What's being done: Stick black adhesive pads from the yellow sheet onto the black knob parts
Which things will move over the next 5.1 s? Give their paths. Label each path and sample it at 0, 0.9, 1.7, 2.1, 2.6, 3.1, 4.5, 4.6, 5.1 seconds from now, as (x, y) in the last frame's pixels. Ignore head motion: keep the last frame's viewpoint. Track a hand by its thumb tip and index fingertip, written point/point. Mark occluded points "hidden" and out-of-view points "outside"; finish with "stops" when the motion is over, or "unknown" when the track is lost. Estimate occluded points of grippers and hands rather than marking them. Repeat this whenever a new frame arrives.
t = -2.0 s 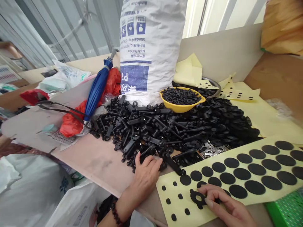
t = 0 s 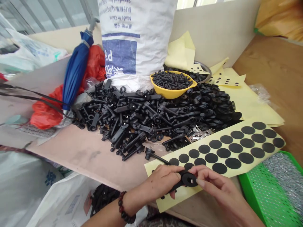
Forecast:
black knob part with long handle: (180, 182) (185, 181) (179, 182) (174, 188) hidden hidden hidden hidden hidden
black round adhesive pad: (190, 180) (189, 182) (182, 182) (176, 186) hidden hidden hidden hidden hidden
left hand: (180, 176)/(188, 184) (184, 182)/(191, 184) (185, 181)/(184, 175) (180, 190)/(183, 181) (146, 192)/(151, 183) (175, 179)/(174, 166) (160, 165)/(157, 163) (165, 172)/(163, 170) (174, 179)/(171, 172)
right hand: (196, 178)/(202, 188) (196, 180)/(201, 190) (193, 180)/(189, 181) (180, 184)/(170, 178) (181, 164)/(175, 163) (181, 164)/(177, 162) (178, 168)/(178, 174) (178, 165)/(179, 171) (178, 168)/(178, 174)

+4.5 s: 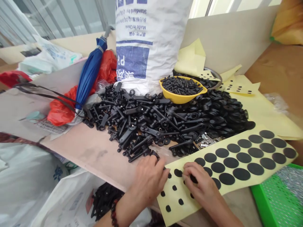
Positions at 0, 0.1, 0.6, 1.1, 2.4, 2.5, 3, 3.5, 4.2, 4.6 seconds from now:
black knob part with long handle: (154, 155) (154, 155) (154, 155) (163, 164) (160, 162) (163, 164) (177, 162) (184, 180) (185, 182) (186, 183)
black round adhesive pad: (178, 173) (178, 173) (178, 172) (180, 180) (193, 188) (198, 186) (205, 184) (198, 185) (194, 184) (193, 185)
left hand: (167, 169)/(163, 167) (172, 177)/(170, 174) (180, 185)/(178, 177) (160, 164)/(154, 153) (154, 169)/(159, 163) (160, 171)/(164, 164) (176, 172)/(180, 161) (183, 185)/(192, 181) (183, 179)/(194, 186) (185, 181)/(193, 187)
right hand: (186, 173)/(185, 180) (186, 170)/(186, 177) (185, 174)/(185, 180) (188, 180)/(189, 187) (199, 186)/(202, 195) (202, 183)/(206, 193) (207, 181)/(211, 190) (201, 183)/(207, 193) (198, 182)/(204, 193) (197, 183)/(203, 193)

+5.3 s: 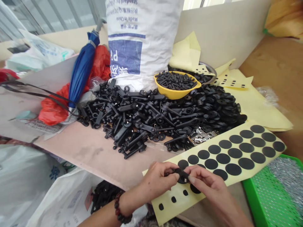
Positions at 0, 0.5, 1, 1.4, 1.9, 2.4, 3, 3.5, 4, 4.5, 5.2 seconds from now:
black knob part with long handle: (179, 175) (177, 178) (175, 178) (174, 180) hidden hidden hidden hidden hidden hidden hidden
black knob part with long handle: hidden hidden hidden hidden hidden hidden hidden (132, 135) (166, 145) (181, 176) (182, 178)
black round adhesive pad: (182, 177) (179, 178) (177, 178) (176, 179) hidden hidden hidden hidden hidden hidden hidden
black round adhesive pad: (195, 188) (195, 188) (195, 188) (195, 188) (195, 188) (195, 188) (195, 189) (193, 186) (192, 182) (191, 179) (189, 180)
left hand: (177, 177)/(181, 172) (182, 180)/(182, 178) (180, 179)/(178, 174) (185, 183)/(183, 175) (140, 202)/(144, 194) (196, 217)/(189, 199) (200, 210)/(193, 190) (140, 146)/(143, 135) (156, 154)/(162, 144) (178, 175)/(188, 177) (180, 175)/(191, 182)
right hand: (187, 175)/(193, 185) (184, 180)/(190, 190) (194, 178)/(186, 179) (181, 179)/(171, 172) unknown

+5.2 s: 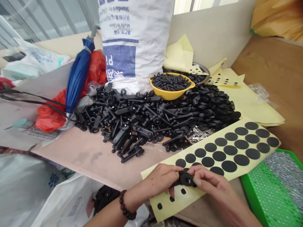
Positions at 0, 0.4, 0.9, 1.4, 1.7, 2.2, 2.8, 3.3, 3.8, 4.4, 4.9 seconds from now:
black knob part with long handle: (181, 178) (183, 178) (183, 179) (180, 181) (176, 180) (172, 188) hidden hidden hidden hidden hidden
black knob part with long handle: (132, 155) (132, 155) (132, 155) (132, 155) (132, 155) (132, 155) (132, 155) (132, 155) (132, 155) (132, 155) (142, 152)
black round adhesive pad: (187, 180) (188, 180) (186, 179) (183, 181) (179, 180) (175, 183) hidden hidden hidden hidden hidden
left hand: (179, 175)/(190, 181) (182, 178)/(189, 180) (182, 179)/(186, 175) (185, 182)/(188, 182) (183, 180)/(183, 177) (180, 182)/(177, 181) (178, 195)/(180, 186) (188, 188)/(185, 179) (187, 187)/(184, 179) (170, 181)/(170, 177) (139, 157)/(144, 149)
right hand: (192, 177)/(197, 187) (192, 177)/(198, 188) (192, 179)/(196, 187) (192, 181)/(192, 190) (201, 175)/(190, 173) (183, 187)/(171, 174) (193, 173)/(187, 171) (194, 173)/(188, 173) (196, 172)/(191, 170) (191, 180)/(191, 187) unknown

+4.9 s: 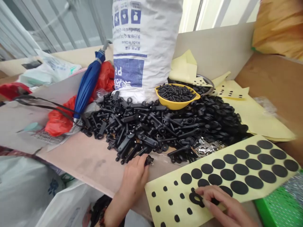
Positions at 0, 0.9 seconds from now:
black knob part with long handle: (147, 161) (189, 195)
left hand: (144, 167)/(149, 158) (188, 183)/(197, 186)

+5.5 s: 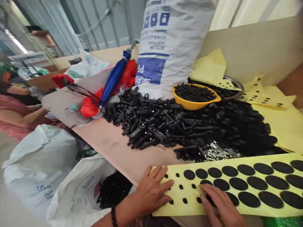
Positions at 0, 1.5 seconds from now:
left hand: (172, 201)/(172, 183) (179, 181)/(186, 178)

